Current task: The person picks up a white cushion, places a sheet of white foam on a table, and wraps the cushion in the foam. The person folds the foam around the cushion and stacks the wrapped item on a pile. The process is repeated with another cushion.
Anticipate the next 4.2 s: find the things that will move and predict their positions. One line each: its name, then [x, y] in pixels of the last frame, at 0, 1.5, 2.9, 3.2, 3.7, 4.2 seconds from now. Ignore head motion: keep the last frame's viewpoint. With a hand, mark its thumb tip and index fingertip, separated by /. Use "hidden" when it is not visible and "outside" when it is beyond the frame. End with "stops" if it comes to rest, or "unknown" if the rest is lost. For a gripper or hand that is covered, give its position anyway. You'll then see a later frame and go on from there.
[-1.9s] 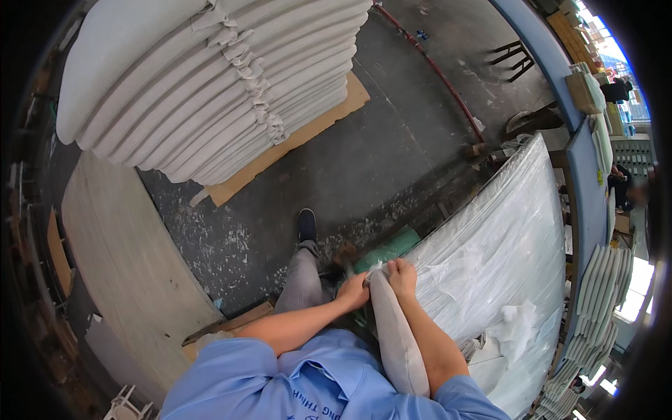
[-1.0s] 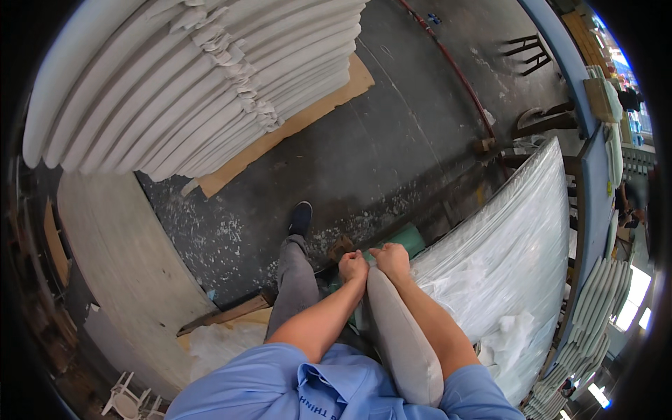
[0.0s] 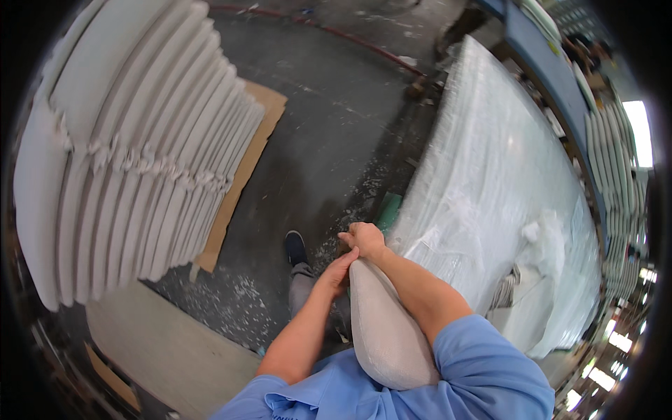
light grey fabric-covered cushion: [386, 331] [373, 318] [371, 312] [374, 313] [379, 313] [450, 335]
left hand: [357, 246]/[369, 252] [379, 239]/[368, 236] [364, 241]/[352, 229] [358, 249]/[343, 246] [355, 251]/[346, 248] [424, 218]/[418, 261]
right hand: [343, 236]/[352, 237] [406, 252]/[401, 250] [431, 287]/[429, 286] [431, 292]/[431, 288] [436, 297]/[436, 291] [478, 364]/[471, 350]

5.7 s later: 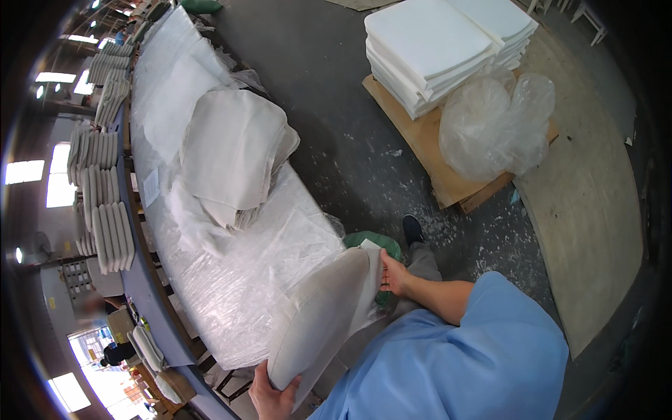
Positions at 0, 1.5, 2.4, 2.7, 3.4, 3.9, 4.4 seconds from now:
light grey fabric-covered cushion: [320, 317] [360, 342] [395, 345] [401, 357] [381, 349] [364, 328] [358, 356]
left hand: [296, 380]/[266, 360] [371, 282]/[372, 266] [392, 250]/[388, 251] [397, 246]/[391, 245] [389, 244]/[384, 244] [366, 387]/[352, 350] [366, 362]/[341, 337]
right hand: [379, 248]/[372, 264] [400, 267]/[390, 274] [401, 271]/[403, 273] [403, 272]/[405, 277] [396, 267]/[396, 270] [397, 255]/[396, 264] [366, 339]/[365, 325]

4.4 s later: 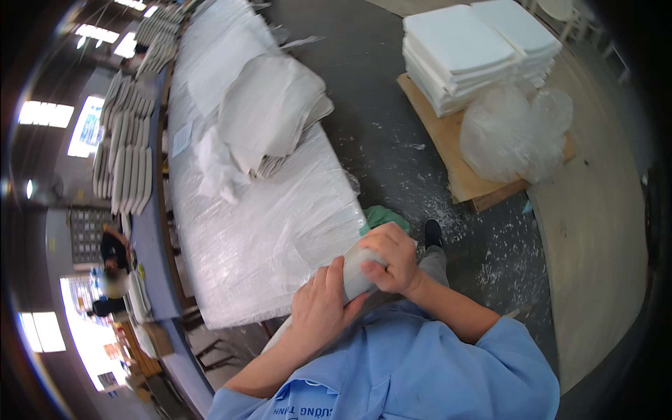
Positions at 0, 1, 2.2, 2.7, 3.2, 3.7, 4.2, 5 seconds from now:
light grey fabric-covered cushion: [355, 281] [343, 321] [402, 300] [393, 296] [387, 303] [375, 291] [381, 297] [378, 289]
left hand: [361, 296]/[340, 260] [290, 364]/[299, 355] [345, 276]/[345, 274] [340, 276]/[342, 275] [330, 299]/[330, 303] [324, 297]/[328, 303] [327, 305]/[326, 311] [326, 309]/[323, 309]
right hand: [367, 255]/[368, 244] [398, 229]/[396, 242] [353, 251]/[357, 249] [352, 246]/[360, 243] [364, 236]/[371, 232] [360, 231]/[370, 231] [364, 231]/[371, 228] [362, 223]/[367, 218]

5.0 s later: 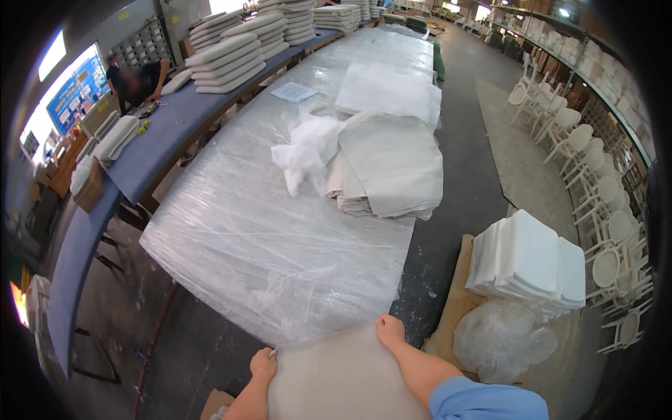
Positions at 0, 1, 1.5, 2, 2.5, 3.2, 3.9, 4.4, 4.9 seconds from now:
light grey fabric-covered cushion: [338, 378] [345, 378] [313, 359] [327, 336] [335, 345] [346, 396] [355, 397] [365, 395] [357, 403]
left hand: [276, 355]/[271, 351] [266, 375]/[259, 367] [193, 316]/[221, 297] [332, 402]/[284, 365] [355, 416]/[317, 390] outside/[273, 410] [325, 370]/[320, 357] [331, 349]/[328, 342] [326, 333]/[323, 336]
right hand: [374, 321]/[379, 320] [374, 341]/[392, 332] [371, 358]/[357, 362] [356, 337]/[352, 340] [316, 222]/[315, 230] [446, 351]/[443, 355] [356, 331]/[349, 320] [356, 328]/[356, 328] [335, 325]/[341, 332]

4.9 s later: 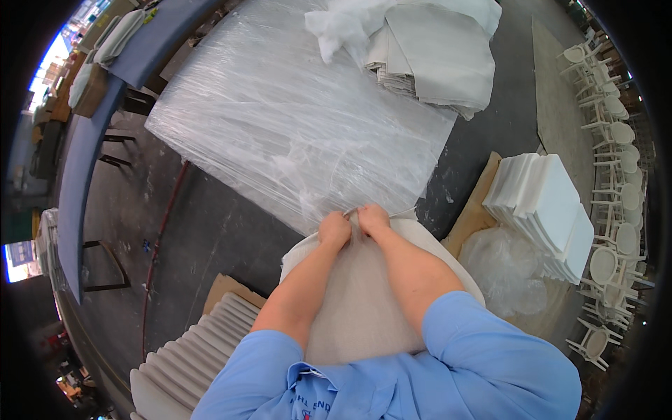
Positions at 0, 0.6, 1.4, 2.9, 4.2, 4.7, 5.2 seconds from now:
light grey fabric-covered cushion: [365, 299] [366, 295] [360, 292] [353, 288] [365, 295] [363, 294] [365, 301]
left hand: [346, 215]/[342, 218] [346, 209]/[341, 214] [320, 218]/[312, 226] [303, 214]/[294, 222] [286, 268]/[268, 253] [310, 275]/[300, 276] [304, 244]/[291, 256]
right hand: [356, 207]/[361, 216] [356, 197]/[359, 203] [378, 202]/[383, 207] [391, 195]/[393, 202] [432, 234]/[436, 221] [404, 251]/[410, 248] [399, 226]/[416, 230]

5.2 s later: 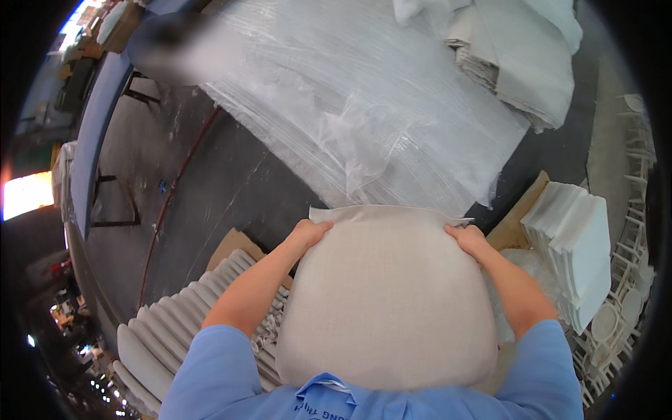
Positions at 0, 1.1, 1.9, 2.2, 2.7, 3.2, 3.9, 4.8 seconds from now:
light grey fabric-covered cushion: [386, 299] [414, 209] [473, 223] [471, 217] [477, 207] [475, 201] [466, 207] [472, 213]
left hand: [334, 222]/[317, 230] [430, 312]/[406, 193] [542, 107]/[515, 66] [540, 52]/[518, 39] [524, 46]/[522, 53] [514, 21]/[517, 32] outside/[496, 17] [586, 141]/[519, 9]
right hand: [443, 226]/[458, 233] [431, 208]/[422, 198] [512, 244]/[506, 203] [513, 234]/[504, 196] [565, 51]/[523, 47] [539, 61]/[510, 67] [536, 59]/[515, 72] [537, 11]/[527, 43]

